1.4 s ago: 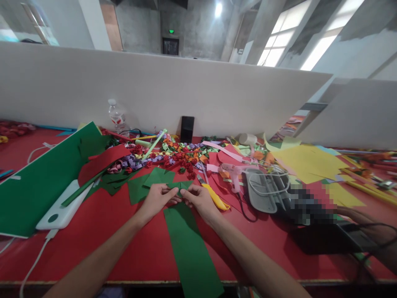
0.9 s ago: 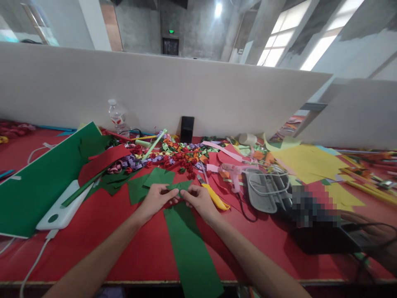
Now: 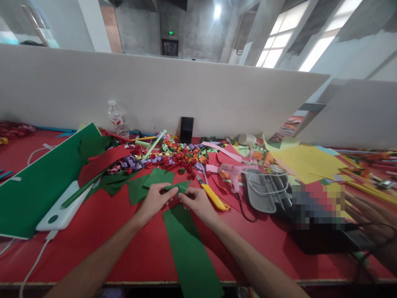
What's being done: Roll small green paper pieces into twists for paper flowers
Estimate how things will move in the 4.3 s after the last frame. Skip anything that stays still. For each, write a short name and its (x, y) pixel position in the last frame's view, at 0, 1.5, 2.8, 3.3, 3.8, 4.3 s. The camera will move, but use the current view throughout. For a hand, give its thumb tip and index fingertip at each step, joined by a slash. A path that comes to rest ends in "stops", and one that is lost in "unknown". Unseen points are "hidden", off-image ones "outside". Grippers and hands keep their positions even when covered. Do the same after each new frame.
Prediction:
left hand: (178, 188)/(174, 195) (178, 187)/(178, 190) (175, 182)/(178, 191) (176, 185)/(174, 185) (180, 191)/(178, 182) (181, 192)/(177, 184)
right hand: (178, 195)/(181, 202) (177, 195)/(182, 200) (189, 192)/(184, 191) (184, 191)/(181, 192) (184, 188)/(186, 190) (184, 188)/(184, 194)

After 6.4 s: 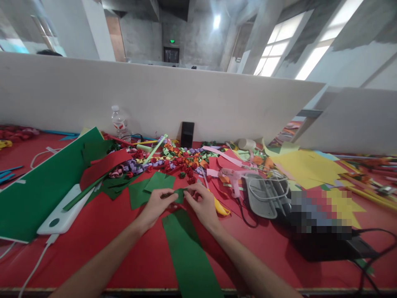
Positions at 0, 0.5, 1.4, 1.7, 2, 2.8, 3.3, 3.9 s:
left hand: (180, 194)/(179, 196) (177, 190)/(179, 194) (178, 192)/(179, 192) (176, 189)/(177, 193) (177, 189)/(177, 193) (177, 192)/(176, 184) (181, 194)/(180, 192) (179, 194)/(180, 186)
right hand: (187, 192)/(185, 192) (184, 201)/(178, 198) (181, 194)/(183, 199) (179, 196)/(179, 203) (179, 196)/(181, 204) (184, 192)/(181, 185) (183, 193)/(187, 192) (182, 195)/(180, 187)

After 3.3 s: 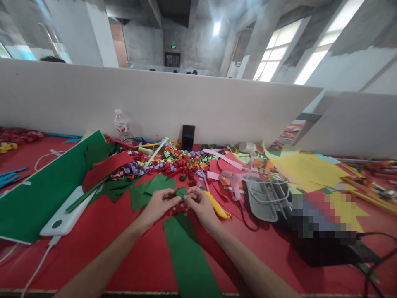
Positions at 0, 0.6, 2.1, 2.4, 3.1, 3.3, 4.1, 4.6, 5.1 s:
small green paper piece: (181, 193) (180, 195) (182, 198) (183, 199) (179, 196) (179, 198) (179, 199) (178, 201) (175, 197)
left hand: (181, 197)/(180, 195) (180, 196)/(181, 189) (182, 199)/(185, 195) (184, 202)/(187, 198) (180, 196)/(181, 193) (182, 199)/(181, 196) (184, 200)/(183, 200) (183, 202)/(182, 203) (176, 193)/(176, 188)
right hand: (184, 196)/(188, 194) (183, 198)/(181, 189) (190, 197)/(186, 187) (190, 199)/(184, 196) (190, 198)/(183, 190) (185, 195)/(183, 196) (183, 200)/(184, 205) (183, 199)/(184, 204) (182, 204)/(178, 197)

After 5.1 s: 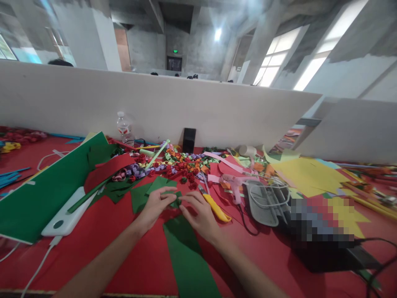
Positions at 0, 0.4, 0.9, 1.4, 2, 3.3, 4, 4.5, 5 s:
left hand: (177, 195)/(177, 190) (178, 195)/(179, 192) (176, 195)/(177, 192) (180, 198)/(179, 196) (180, 197)/(180, 197) (179, 196)/(177, 192) (180, 197)/(179, 197) (181, 198)/(180, 197) (184, 202)/(182, 203)
right hand: (183, 206)/(179, 200) (181, 210)/(177, 203) (181, 211)/(182, 207) (180, 209)/(180, 208) (181, 208)/(182, 210) (184, 202)/(184, 207) (184, 200)/(183, 205) stops

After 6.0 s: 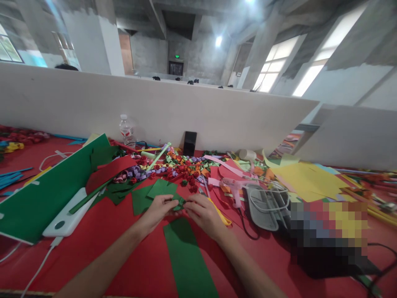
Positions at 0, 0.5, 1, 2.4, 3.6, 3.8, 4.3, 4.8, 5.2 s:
left hand: (181, 199)/(176, 202) (183, 203)/(178, 203) (183, 203)/(180, 200) (183, 211)/(188, 202) (184, 206)/(185, 206) (184, 206)/(184, 203) (181, 199)/(178, 203) (180, 196)/(181, 196) (182, 199)/(181, 196)
right hand: (187, 209)/(182, 207) (189, 199)/(187, 196) (185, 202)/(185, 207) (187, 211)/(182, 208) (184, 206)/(184, 210) (184, 206)/(186, 211) (186, 202)/(185, 205) (185, 207)/(181, 204) (188, 203)/(186, 195)

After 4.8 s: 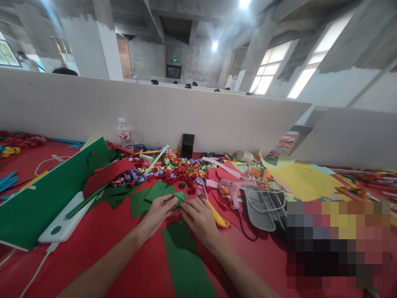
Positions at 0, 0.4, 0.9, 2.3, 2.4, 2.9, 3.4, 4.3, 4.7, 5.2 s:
small green paper piece: (180, 199) (180, 201) (182, 204) (182, 204) (182, 204) (181, 207) (182, 211) (181, 212) (179, 207) (179, 208)
left hand: (178, 198)/(179, 198) (179, 201)/(179, 199) (182, 203)/(187, 205) (180, 203)/(182, 201) (181, 203)/(183, 202) (180, 205)/(180, 198) (182, 207)/(184, 204) (181, 206)/(183, 203) (180, 204)/(179, 198) (182, 207)/(180, 200)
right hand: (183, 209)/(179, 207) (186, 205)/(184, 197) (185, 206)/(183, 198) (183, 207)/(183, 199) (184, 206)/(183, 199) (189, 203)/(182, 195) (189, 207)/(183, 202) (188, 209)/(180, 205) (190, 209)/(180, 199) (182, 206)/(183, 206)

